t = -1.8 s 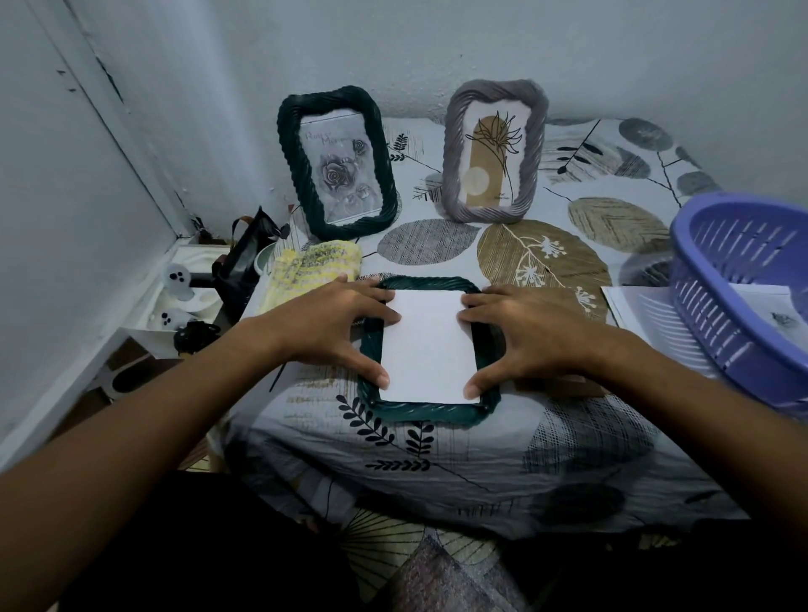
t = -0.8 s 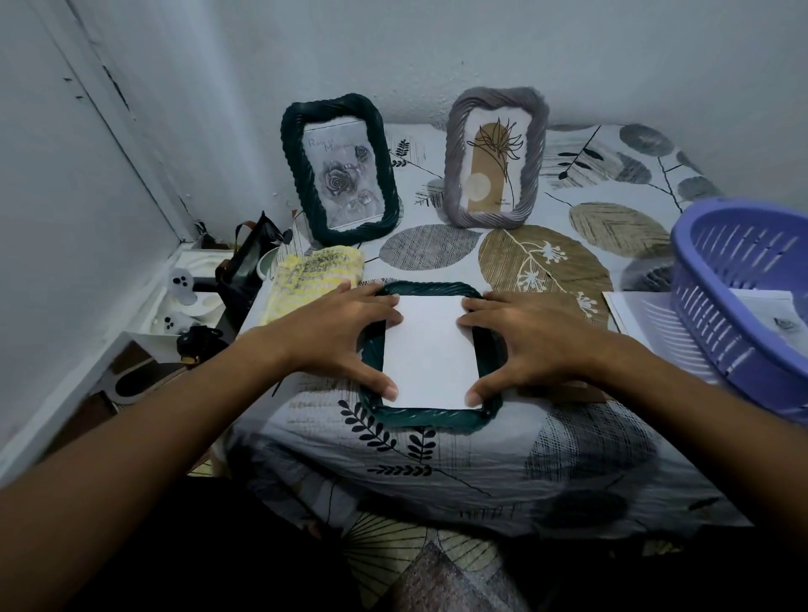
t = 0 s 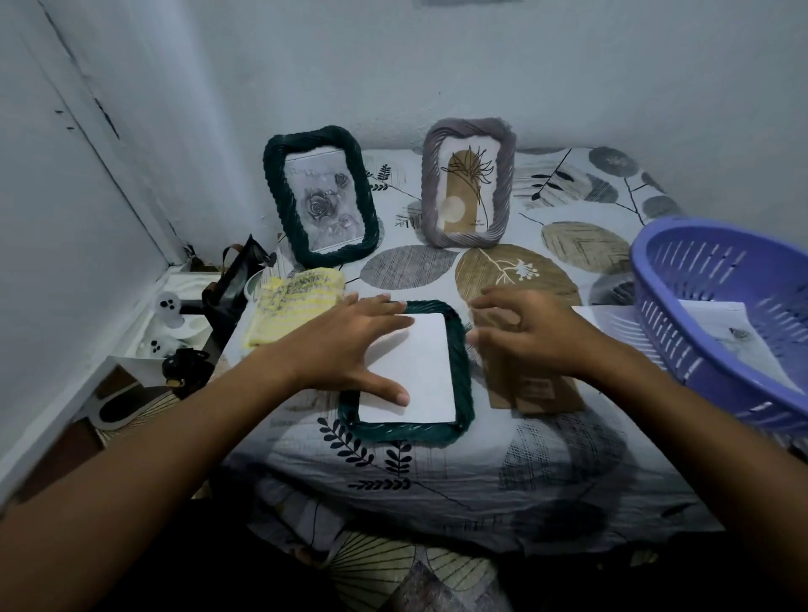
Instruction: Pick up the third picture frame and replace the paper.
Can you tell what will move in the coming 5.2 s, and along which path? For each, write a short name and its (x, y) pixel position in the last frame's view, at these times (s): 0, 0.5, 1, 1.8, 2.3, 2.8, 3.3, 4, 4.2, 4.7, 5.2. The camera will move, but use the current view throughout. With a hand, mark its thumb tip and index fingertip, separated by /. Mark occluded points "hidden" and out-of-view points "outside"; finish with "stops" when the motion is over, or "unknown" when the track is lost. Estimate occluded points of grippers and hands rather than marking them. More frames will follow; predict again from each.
brown cardboard frame backing: (528, 366) (546, 360) (550, 360) (543, 353) (502, 317) (414, 340) (407, 364) stops
left hand: (409, 402)/(414, 314) (509, 413)/(512, 306) (507, 412)/(508, 315) (500, 402)/(514, 301) (450, 288)/(431, 273) (375, 333)/(371, 320) (370, 362)/(363, 346) (373, 367)/(366, 359) (375, 368)/(367, 361) (373, 365)/(367, 359) (377, 362)/(366, 348)
right hand: (465, 332)/(467, 302) (554, 333)/(550, 324) (567, 342)/(553, 323) (563, 342)/(571, 318) (531, 316)/(538, 293) (451, 340)/(459, 323) (444, 361)/(452, 345) (440, 364)/(449, 356) (439, 361)/(448, 357) (442, 359)/(448, 356) (438, 360)/(447, 350)

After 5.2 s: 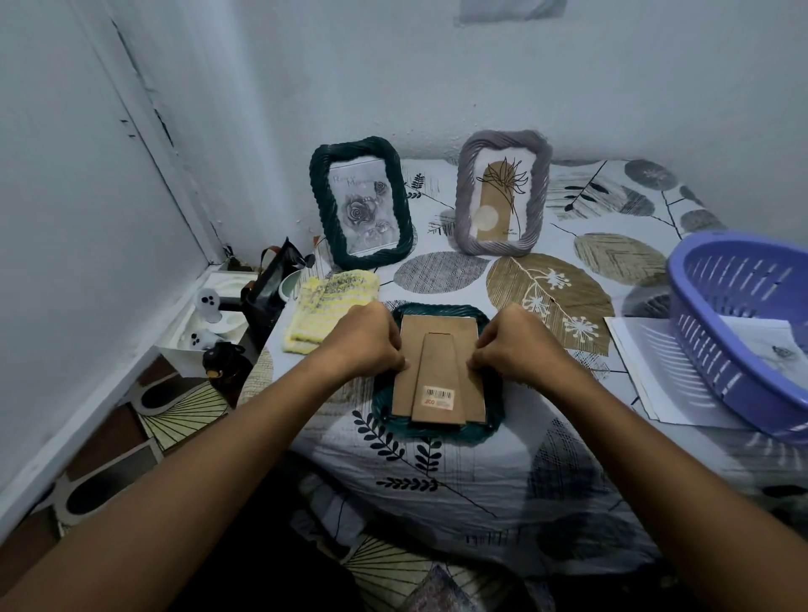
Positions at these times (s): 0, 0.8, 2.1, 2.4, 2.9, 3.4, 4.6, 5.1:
left hand: (409, 362)/(399, 348) (411, 401)/(426, 317) (398, 312)/(407, 305) stops
right hand: (468, 363)/(477, 354) (477, 406)/(464, 315) (492, 307)/(481, 300) (483, 320)/(473, 311) (484, 323)/(475, 314) (479, 324)/(476, 317) (476, 318)/(459, 308) (476, 316)/(452, 315)

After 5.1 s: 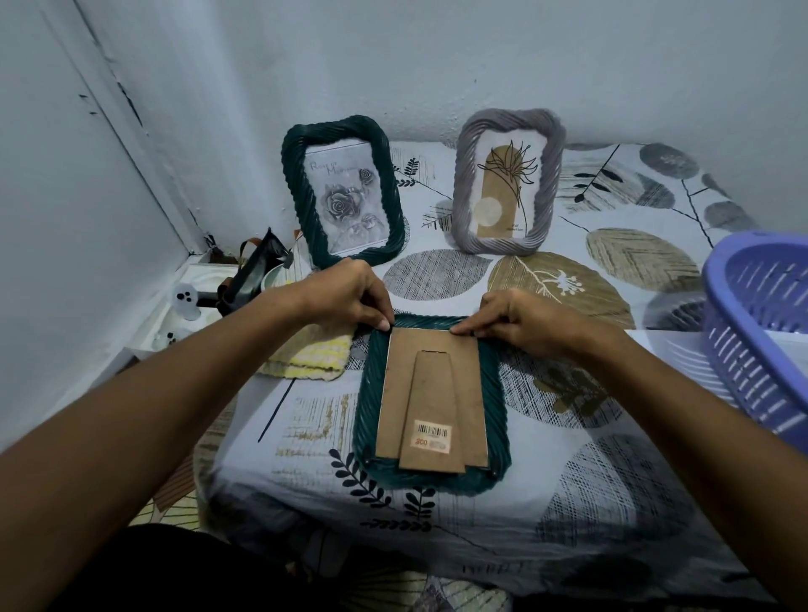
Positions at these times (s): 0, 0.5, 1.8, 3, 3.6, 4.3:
left hand: (387, 328)/(396, 321) (388, 329)/(395, 321) (390, 330)/(397, 324) (390, 336)/(397, 324) (391, 356)/(397, 322) (386, 390)/(380, 379)
right hand: (477, 328)/(449, 328) (416, 341)/(404, 326) (486, 330)/(469, 325) (477, 338)/(466, 326) (479, 338)/(465, 323) (487, 385)/(480, 359)

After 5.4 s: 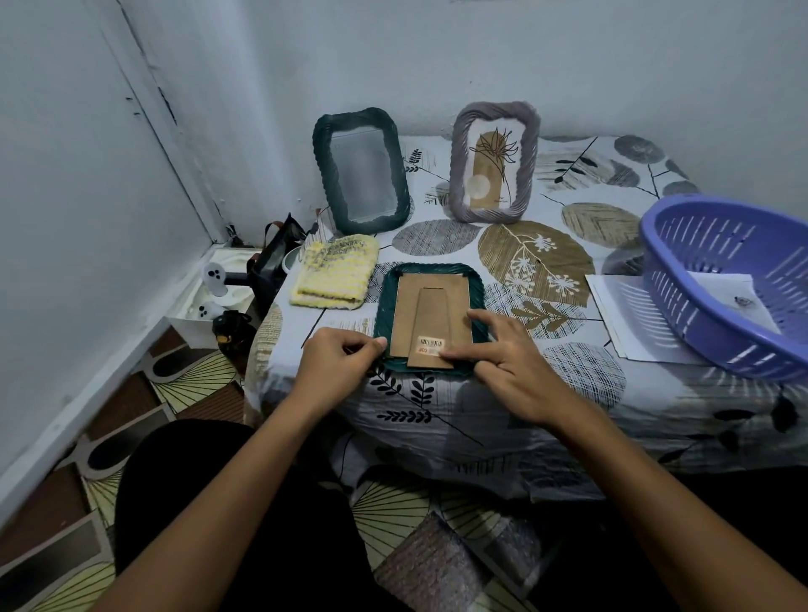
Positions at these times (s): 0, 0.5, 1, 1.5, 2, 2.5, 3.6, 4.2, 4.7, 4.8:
left hand: (382, 336)/(383, 348) (389, 346)/(384, 344) (392, 350)/(384, 345) (388, 351)/(386, 346) (388, 351)/(388, 346) (426, 356)/(422, 322) (445, 373)/(452, 327) (412, 325)/(407, 307) (390, 349)/(385, 347) (391, 351)/(384, 349)
right hand: (475, 363)/(437, 350) (477, 350)/(475, 344) (469, 359)/(477, 350) (471, 360)/(475, 351) (471, 361)/(466, 346) (476, 361)/(474, 353) (475, 361)/(470, 350) (483, 339)/(475, 326) (442, 342)/(436, 319) (440, 342)/(436, 319)

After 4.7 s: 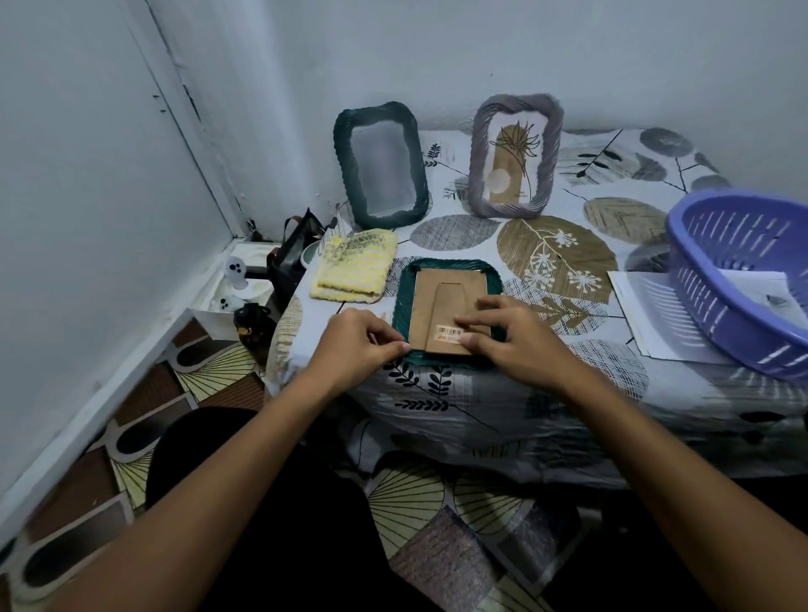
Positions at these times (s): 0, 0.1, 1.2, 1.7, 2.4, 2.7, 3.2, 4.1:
dark green picture frame: (448, 312) (448, 312) (449, 314) (456, 293) (486, 269) (507, 277) (489, 263) (495, 291)
brown cardboard frame backing: (448, 310) (448, 310) (449, 311) (456, 291) (480, 279) (493, 282) hidden hidden
white paper with blue drawing: hidden hidden hidden hidden hidden hidden (505, 252) (505, 275)
left hand: (408, 343)/(403, 341) (409, 345)/(402, 342) (401, 318)/(399, 316) (398, 309)/(395, 298) (527, 221)/(511, 226) (500, 215)/(500, 218) (434, 237)/(435, 232) (457, 284)/(447, 284)
right hand: (460, 336)/(454, 314) (458, 336)/(454, 314) (490, 308)/(491, 287) (509, 302)/(510, 295) (524, 251)/(527, 240) (518, 230)/(524, 230) (551, 266)/(535, 277) (539, 293)/(541, 294)

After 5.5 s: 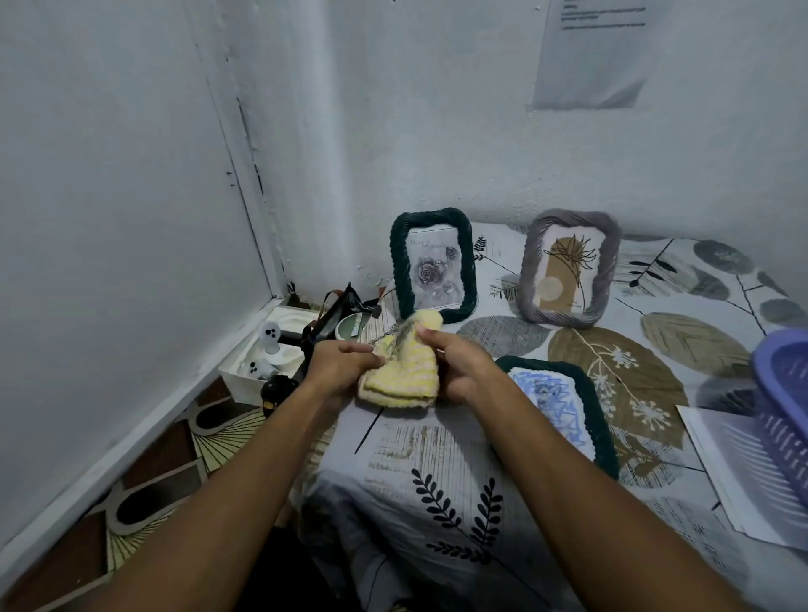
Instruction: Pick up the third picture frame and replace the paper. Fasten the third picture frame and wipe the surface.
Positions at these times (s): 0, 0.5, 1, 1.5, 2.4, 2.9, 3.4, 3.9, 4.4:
folded yellow cloth: (404, 362) (623, 366) (610, 363) (592, 377) (588, 418) (602, 448) (649, 469) (632, 417) (598, 395)
left hand: (384, 367)/(376, 357) (500, 366)/(488, 352) (534, 430)/(507, 370) (525, 450)/(507, 369) (526, 458)/(502, 371) stops
right hand: (407, 335)/(406, 344) (632, 342)/(614, 330) (585, 355)/(590, 380) (525, 373)/(523, 351) (521, 420)/(503, 402) (535, 450)/(516, 431) (596, 463)/(573, 446) (570, 409)/(557, 398) (536, 391)/(531, 387)

